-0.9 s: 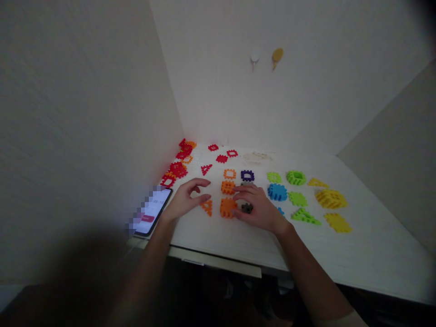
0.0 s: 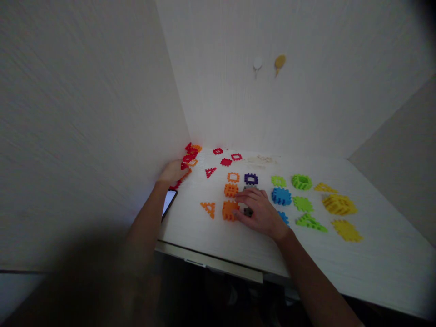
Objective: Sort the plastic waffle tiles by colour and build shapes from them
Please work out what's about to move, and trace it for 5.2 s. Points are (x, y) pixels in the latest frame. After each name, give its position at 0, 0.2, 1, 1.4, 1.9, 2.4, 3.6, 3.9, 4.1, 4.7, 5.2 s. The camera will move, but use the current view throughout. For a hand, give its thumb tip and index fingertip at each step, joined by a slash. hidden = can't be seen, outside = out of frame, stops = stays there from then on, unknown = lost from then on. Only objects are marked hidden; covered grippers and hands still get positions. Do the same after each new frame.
red square window tile: hidden hidden (201, 172) (213, 178) (213, 178) (220, 175) (257, 181) (255, 183) (254, 182) (261, 198) (258, 245)
red square window tile: hidden hidden (201, 172) (213, 178) (213, 178) (220, 175) (259, 180) (256, 182) (255, 181) (272, 198) (284, 238)
left hand: (189, 170)/(185, 169) (189, 170)/(187, 170) (206, 178)/(205, 172) (217, 185)/(216, 178) (216, 185)/(216, 174) (221, 182)/(224, 169) (250, 191)/(256, 175) (247, 192)/(256, 176) (246, 193)/(256, 175) (255, 211)/(259, 189) (255, 260)/(256, 244)
right hand: (236, 213)/(234, 202) (236, 213)/(235, 203) (236, 213)/(235, 203) (236, 212)/(236, 204) (236, 212)/(236, 203) (238, 209)/(238, 201) (260, 192)/(261, 177) (259, 194)/(260, 182) (259, 195)/(259, 183) (268, 210)/(268, 200) (288, 240)/(279, 238)

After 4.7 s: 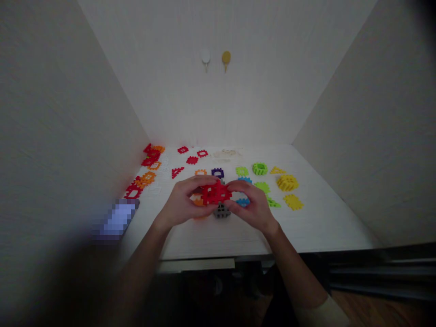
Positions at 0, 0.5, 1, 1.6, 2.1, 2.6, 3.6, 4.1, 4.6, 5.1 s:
red square window tile: (211, 194) (218, 239) (213, 238) (210, 234) (212, 235) (210, 236) (203, 236) (217, 238) (224, 236) (225, 236)
red square window tile: (222, 193) (239, 226) (234, 235) (228, 233) (230, 236) (231, 235) (226, 235) stops
left hand: (215, 207)/(217, 184) (222, 253)/(221, 237) (217, 257)/(219, 237) (212, 247)/(215, 234) (214, 250)/(213, 236) (213, 249)/(212, 234) (204, 248)/(204, 233) (219, 252)/(218, 232) (224, 252)/(221, 228) (216, 245)/(221, 234)
right hand: (227, 203)/(227, 193) (248, 226)/(242, 225) (242, 231)/(239, 224) (236, 246)/(230, 226) (239, 247)/(232, 224) (240, 244)/(233, 226) (223, 250)/(221, 238) (228, 247)/(224, 227) (234, 244)/(228, 230) (235, 243)/(230, 235)

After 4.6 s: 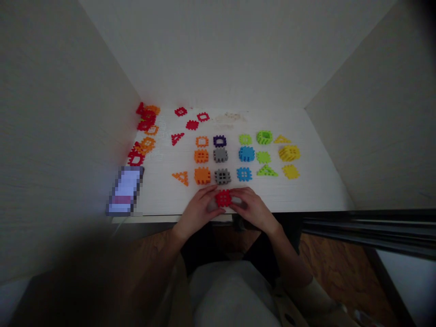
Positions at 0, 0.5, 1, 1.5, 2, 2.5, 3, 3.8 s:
red square window tile: (223, 199) (224, 198) (225, 197) (229, 198) (296, 192) (303, 190) (304, 189) (300, 193)
red square window tile: (223, 197) (225, 196) (225, 195) (229, 196) (297, 191) (304, 189) (305, 188) (300, 191)
left hand: (223, 211)/(221, 193) (217, 206)/(221, 198) (216, 203)/(220, 198) (221, 204)/(223, 197) (289, 196)/(291, 192) (295, 195)/(295, 191) (297, 194)/(297, 190) (253, 225)/(259, 220)
right hand: (231, 206)/(227, 195) (233, 205)/(229, 199) (233, 205)/(229, 199) (238, 205)/(233, 197) (304, 199)/(297, 192) (312, 198)/(304, 189) (313, 197)/(306, 189) (286, 170)/(292, 170)

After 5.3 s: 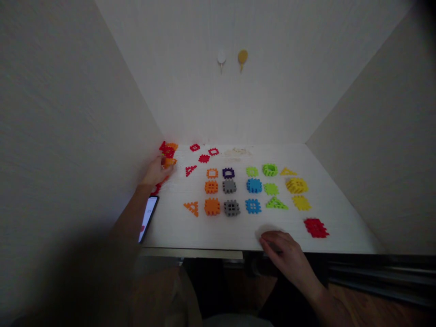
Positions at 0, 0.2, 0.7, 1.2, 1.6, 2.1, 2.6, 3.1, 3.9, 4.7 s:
orange square window tile: (168, 162) (162, 155) (186, 185) (216, 244) (224, 226) (216, 215) (212, 183) stops
left hand: (173, 166)/(167, 160) (159, 153)/(163, 153) (181, 177)/(194, 179) (217, 220)/(225, 248) (224, 247)/(221, 218) (213, 229)/(214, 217) (210, 190)/(209, 180) (208, 192)/(208, 182) (209, 193)/(208, 184) (206, 195)/(206, 180)
right hand: (265, 244)/(262, 241) (261, 241)/(258, 239) (240, 227)/(236, 219) (225, 248)/(221, 239) (232, 227)/(233, 227) (227, 224)/(226, 216) (219, 188)/(217, 184) unknown

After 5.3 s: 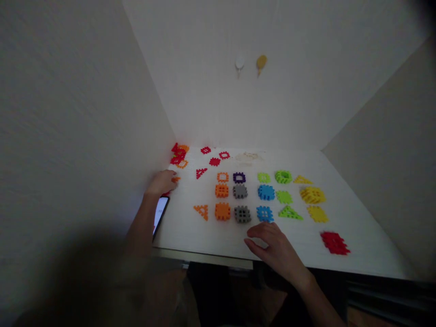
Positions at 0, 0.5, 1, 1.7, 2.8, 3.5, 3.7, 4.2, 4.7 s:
orange triangle tile: (174, 179) (177, 173) (202, 206) (204, 230) (203, 211) stops
left hand: (176, 183)/(177, 175) (179, 179)/(180, 173) (202, 196)/(200, 197) (205, 234)/(203, 226) (198, 212)/(198, 211) (199, 208)/(201, 207) (199, 207)/(200, 206) (189, 204)/(189, 192) (166, 192)/(167, 192)
right hand: (249, 241)/(248, 239) (251, 247)/(250, 246) (239, 249)/(236, 249) (215, 236)/(212, 231) (223, 256)/(220, 254) (223, 256)/(220, 254) (223, 256)/(220, 254) (240, 254)/(236, 250) (244, 250)/(240, 246)

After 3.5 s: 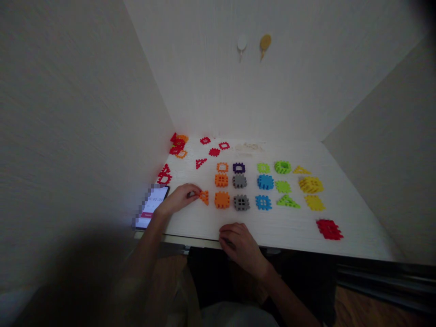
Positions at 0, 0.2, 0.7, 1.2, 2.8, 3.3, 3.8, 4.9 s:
left hand: (199, 196)/(200, 196) (198, 196)/(200, 195) (188, 193)/(188, 182) (166, 182)/(166, 182) (178, 165)/(184, 159) unknown
right hand: (222, 241)/(219, 239) (222, 241)/(219, 240) (238, 239)/(234, 235) (242, 235)/(238, 232) stops

